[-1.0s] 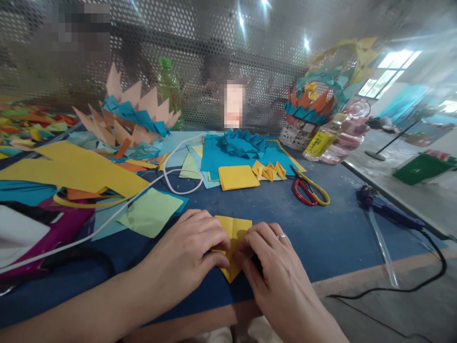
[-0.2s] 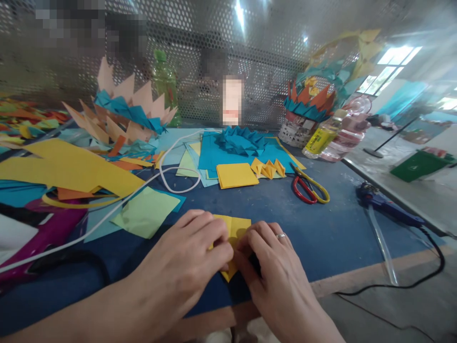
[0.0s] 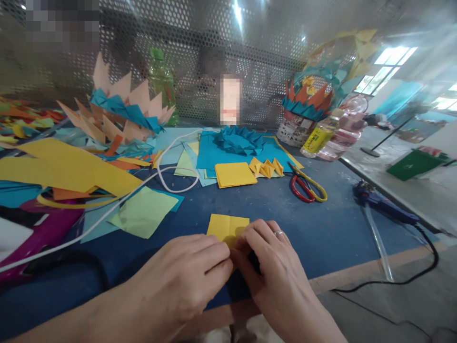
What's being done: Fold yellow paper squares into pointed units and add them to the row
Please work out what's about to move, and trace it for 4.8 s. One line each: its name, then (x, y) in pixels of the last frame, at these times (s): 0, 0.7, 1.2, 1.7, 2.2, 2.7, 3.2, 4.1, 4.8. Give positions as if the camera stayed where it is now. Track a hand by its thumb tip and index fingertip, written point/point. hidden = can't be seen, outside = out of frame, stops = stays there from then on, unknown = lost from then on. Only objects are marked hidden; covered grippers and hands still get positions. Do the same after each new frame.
folded yellow paper: (228, 238) (227, 242) (228, 241) (226, 244) (222, 252) (220, 257) (219, 259) (215, 253) (219, 254)
left hand: (256, 283)/(241, 289) (221, 295)/(226, 303) unknown
right hand: (253, 246)/(255, 257) (253, 245)/(255, 254) (262, 247)/(259, 244) (264, 292)/(240, 273) (269, 292)/(237, 278) (280, 288)/(244, 281) (273, 265)/(248, 265) (248, 245)/(249, 256) (263, 235)/(257, 237)

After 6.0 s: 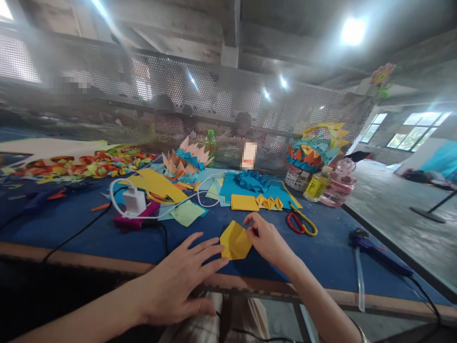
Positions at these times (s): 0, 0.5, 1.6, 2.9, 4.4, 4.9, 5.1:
folded yellow paper: (235, 242) (245, 261) (234, 253) (236, 246) (239, 244) (237, 250) (238, 251)
left hand: (228, 314)/(247, 263) (249, 295)/(252, 260) (248, 280)/(250, 257) (245, 248)/(246, 256) (242, 258)/(255, 255) (243, 280)/(256, 265) (245, 283)/(258, 268)
right hand: (266, 229)/(259, 225) (288, 273)/(269, 268) (274, 263)/(257, 252) (280, 268)/(256, 259) (285, 251)/(264, 241) (271, 252)/(260, 260) (265, 256)/(261, 258)

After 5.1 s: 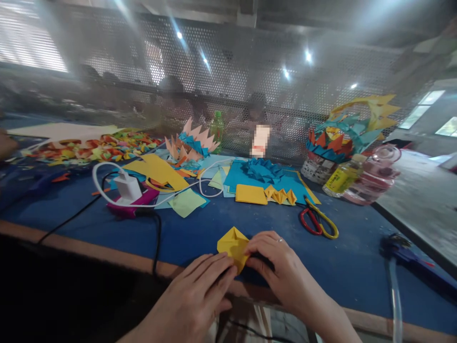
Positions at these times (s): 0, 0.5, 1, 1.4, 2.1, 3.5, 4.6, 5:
left hand: (238, 287)/(256, 272) (240, 289)/(253, 271) (243, 294)/(252, 271) (244, 296)/(253, 271) (252, 314)/(257, 272) (243, 298)/(256, 274) (247, 317)/(259, 273) (251, 333)/(259, 272)
right hand: (265, 256)/(260, 259) (261, 255)/(260, 258) (261, 253)/(261, 259) (261, 252)/(260, 258) (261, 254)/(260, 258) (266, 283)/(250, 265) (275, 282)/(264, 257) (278, 279)/(264, 253)

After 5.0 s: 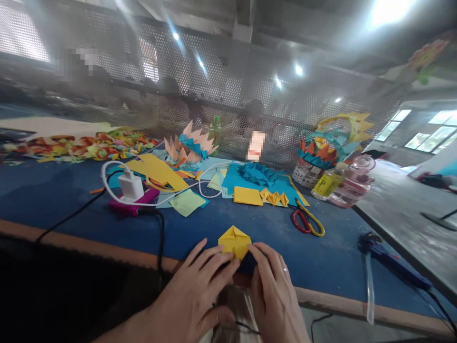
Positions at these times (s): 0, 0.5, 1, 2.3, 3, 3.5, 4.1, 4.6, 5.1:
folded yellow paper: (234, 244) (235, 245) (236, 242) (239, 244) (243, 251) (244, 248) stops
left hand: (253, 319)/(259, 265) (232, 255)/(252, 248) (239, 248)/(249, 254) (237, 243)/(244, 250) (235, 270)/(248, 259) (235, 270)/(249, 262) (221, 263)/(248, 269) (241, 279)/(251, 260) (228, 261)/(244, 258)
right hand: (276, 271)/(264, 248) (256, 268)/(249, 257) (261, 264)/(253, 259) (276, 257)/(268, 259) (264, 266)/(255, 265) (261, 263)/(255, 267) (265, 257)/(262, 265) (266, 259)/(264, 264) (266, 267)/(264, 269)

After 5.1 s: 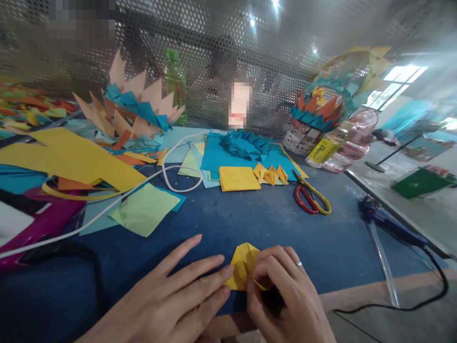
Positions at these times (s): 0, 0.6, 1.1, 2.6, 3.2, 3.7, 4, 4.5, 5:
folded yellow paper: (243, 267) (247, 268) (246, 270) (242, 283) (237, 281) (236, 280) (248, 281) (245, 279) (234, 276)
left hand: (221, 314)/(246, 294) (231, 313)/(249, 295) (227, 306)/(254, 289) (253, 262)/(261, 262) (263, 249)/(258, 233) (273, 251)/(267, 235) (289, 242)/(285, 230) (260, 279)/(269, 266) (247, 281)/(268, 286)
right hand: (275, 283)/(276, 294) (285, 277)/(270, 260) (295, 272)/(270, 259) (299, 320)/(269, 310) (299, 319)/(267, 309) (309, 279)/(292, 259) (290, 258)/(289, 223) (275, 303)/(294, 255) (286, 262)/(277, 272)

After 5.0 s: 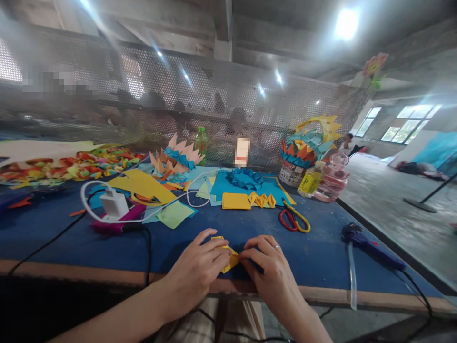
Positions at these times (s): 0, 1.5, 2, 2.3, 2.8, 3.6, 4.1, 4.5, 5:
left hand: (235, 261)/(249, 267) (236, 252)/(236, 263) (233, 252)/(231, 263) (233, 254)/(231, 265) (229, 249)/(235, 241) (220, 265)/(229, 252) (225, 277)/(236, 251) (248, 305)/(244, 266) (247, 299)/(245, 267)
right hand: (263, 254)/(256, 259) (255, 262)/(252, 266) (257, 261)/(255, 266) (258, 260)/(256, 265) (257, 261)/(255, 260) (256, 257)/(254, 259) (258, 258)/(251, 257) (262, 260)/(250, 257) (248, 241)/(243, 245)

